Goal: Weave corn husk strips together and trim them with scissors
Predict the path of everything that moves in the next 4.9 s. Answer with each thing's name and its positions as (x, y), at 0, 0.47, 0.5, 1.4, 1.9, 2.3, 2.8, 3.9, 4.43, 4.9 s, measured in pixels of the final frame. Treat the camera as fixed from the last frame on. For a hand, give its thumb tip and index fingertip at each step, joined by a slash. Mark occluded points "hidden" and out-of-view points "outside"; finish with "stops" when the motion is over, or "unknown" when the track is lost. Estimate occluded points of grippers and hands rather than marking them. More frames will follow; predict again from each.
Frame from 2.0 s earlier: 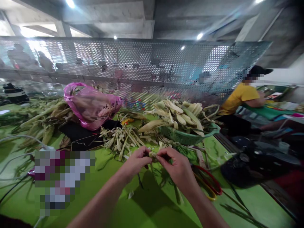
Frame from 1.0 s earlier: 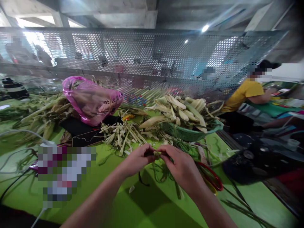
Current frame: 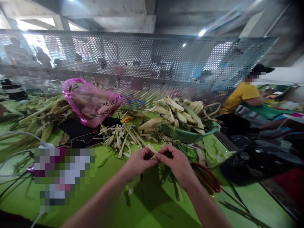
woven corn husk strips: (155, 156) (149, 145) (149, 145) (150, 146) (152, 150) (154, 150) (161, 157) (158, 152) (161, 156) (153, 149)
left hand: (161, 159)/(158, 158) (150, 145)/(149, 144) (150, 145)/(149, 145) (150, 146)/(147, 143) (152, 147)/(151, 150) (152, 147)/(152, 152) (160, 154)/(158, 159) (162, 154)/(161, 160) (161, 154)/(161, 161) (152, 146)/(155, 150)
right hand: (157, 152)/(160, 152) (151, 156)/(151, 155) (151, 156)/(151, 155) (154, 159)/(157, 164) (159, 149)/(160, 154) (160, 149)/(158, 149) (166, 146)/(166, 150) (167, 144)/(164, 142) (164, 145)/(167, 152) (157, 152)/(159, 161)

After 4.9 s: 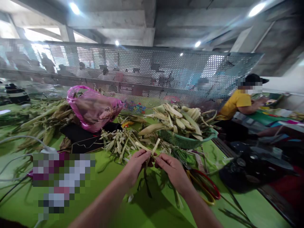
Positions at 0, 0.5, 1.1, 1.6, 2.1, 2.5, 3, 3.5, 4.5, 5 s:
woven corn husk strips: (152, 155) (153, 158) (155, 156) (156, 158) (157, 157) (155, 152) (156, 158) (161, 160) (153, 156) (151, 154)
left hand: (152, 151)/(155, 155) (151, 154)/(151, 159) (156, 158)/(155, 163) (155, 162)/(158, 167) (156, 161)/(159, 163) (158, 156)/(160, 155) (157, 160)/(156, 165) (159, 166)/(163, 167) (153, 151)/(150, 159) (151, 150)/(151, 157)
right hand: (157, 157)/(158, 166) (158, 157)/(164, 167) (159, 159)/(157, 155) (161, 160)/(158, 157) (162, 157)/(160, 155) (159, 156)/(158, 164) (164, 154)/(168, 163) (163, 153)/(164, 156) (159, 155)/(160, 159) (152, 159)/(155, 165)

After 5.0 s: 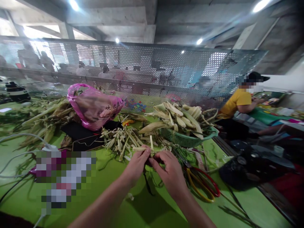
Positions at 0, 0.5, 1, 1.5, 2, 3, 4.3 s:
woven corn husk strips: (152, 152) (151, 154) (154, 153) (160, 156) (159, 158) (158, 160) (156, 155)
left hand: (151, 148)/(152, 155) (150, 148)/(146, 154) (157, 155)/(157, 156) (161, 159)/(159, 160) (164, 163)/(162, 162) (160, 159)/(162, 159) (157, 154)/(157, 156)
right hand: (153, 157)/(156, 164) (155, 157)/(157, 163) (159, 153)/(158, 154) (162, 154)/(160, 152) (160, 155)/(162, 157) (163, 155)/(162, 157) (159, 156)/(159, 161)

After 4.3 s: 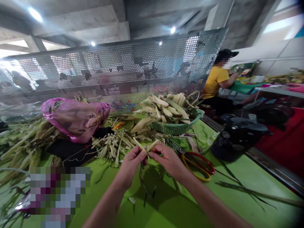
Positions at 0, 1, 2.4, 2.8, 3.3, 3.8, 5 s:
left hand: (147, 152)/(149, 153) (154, 157)/(154, 159) (152, 157)/(154, 155) (144, 149)/(145, 153) (144, 150)/(146, 153) (153, 159)/(154, 158) (150, 156)/(152, 158)
right hand: (149, 153)/(151, 157) (148, 152)/(147, 154) (148, 146)/(152, 151) (146, 152)/(149, 159) (148, 151)/(149, 156) (152, 147)/(154, 151) (151, 150)/(151, 150)

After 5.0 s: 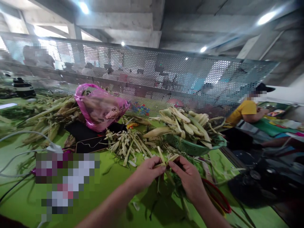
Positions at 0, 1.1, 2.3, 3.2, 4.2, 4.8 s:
woven corn husk strips: (166, 165) (164, 163) (165, 166) (161, 161) (162, 162) (164, 163)
left hand: (168, 168)/(167, 170) (167, 162)/(166, 167) (169, 170)/(169, 172) (164, 159)/(164, 161) (163, 159)/(163, 163) (165, 165)/(167, 164)
right hand: (169, 162)/(167, 161) (171, 157)/(169, 158) (167, 161)/(168, 164) (165, 162)/(163, 164) (165, 163)/(164, 169) (169, 161)/(167, 163)

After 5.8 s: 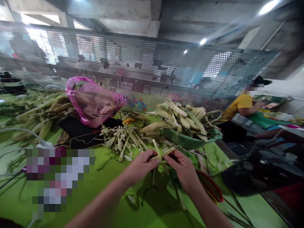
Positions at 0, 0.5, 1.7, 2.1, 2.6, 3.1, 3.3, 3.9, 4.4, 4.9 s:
woven corn husk strips: (161, 158) (156, 154) (157, 156) (156, 156) (152, 155) (157, 160) (156, 158) (155, 159) (159, 160) (156, 159)
left hand: (163, 159)/(163, 161) (159, 155)/(158, 156) (162, 156)/(160, 156) (161, 156)/(158, 158) (154, 154)/(153, 158) (162, 164)/(162, 165) (160, 157)/(159, 161) (157, 161)/(158, 164) (161, 160)/(163, 168) (159, 158)/(154, 163)
right hand: (165, 155)/(163, 155) (161, 156)/(161, 161) (163, 157)/(162, 157) (162, 156)/(162, 152) (164, 163)/(158, 159) (164, 158)/(161, 157) (163, 159)/(164, 159) (161, 161)/(158, 159) (159, 161)/(159, 155) (161, 160)/(159, 165)

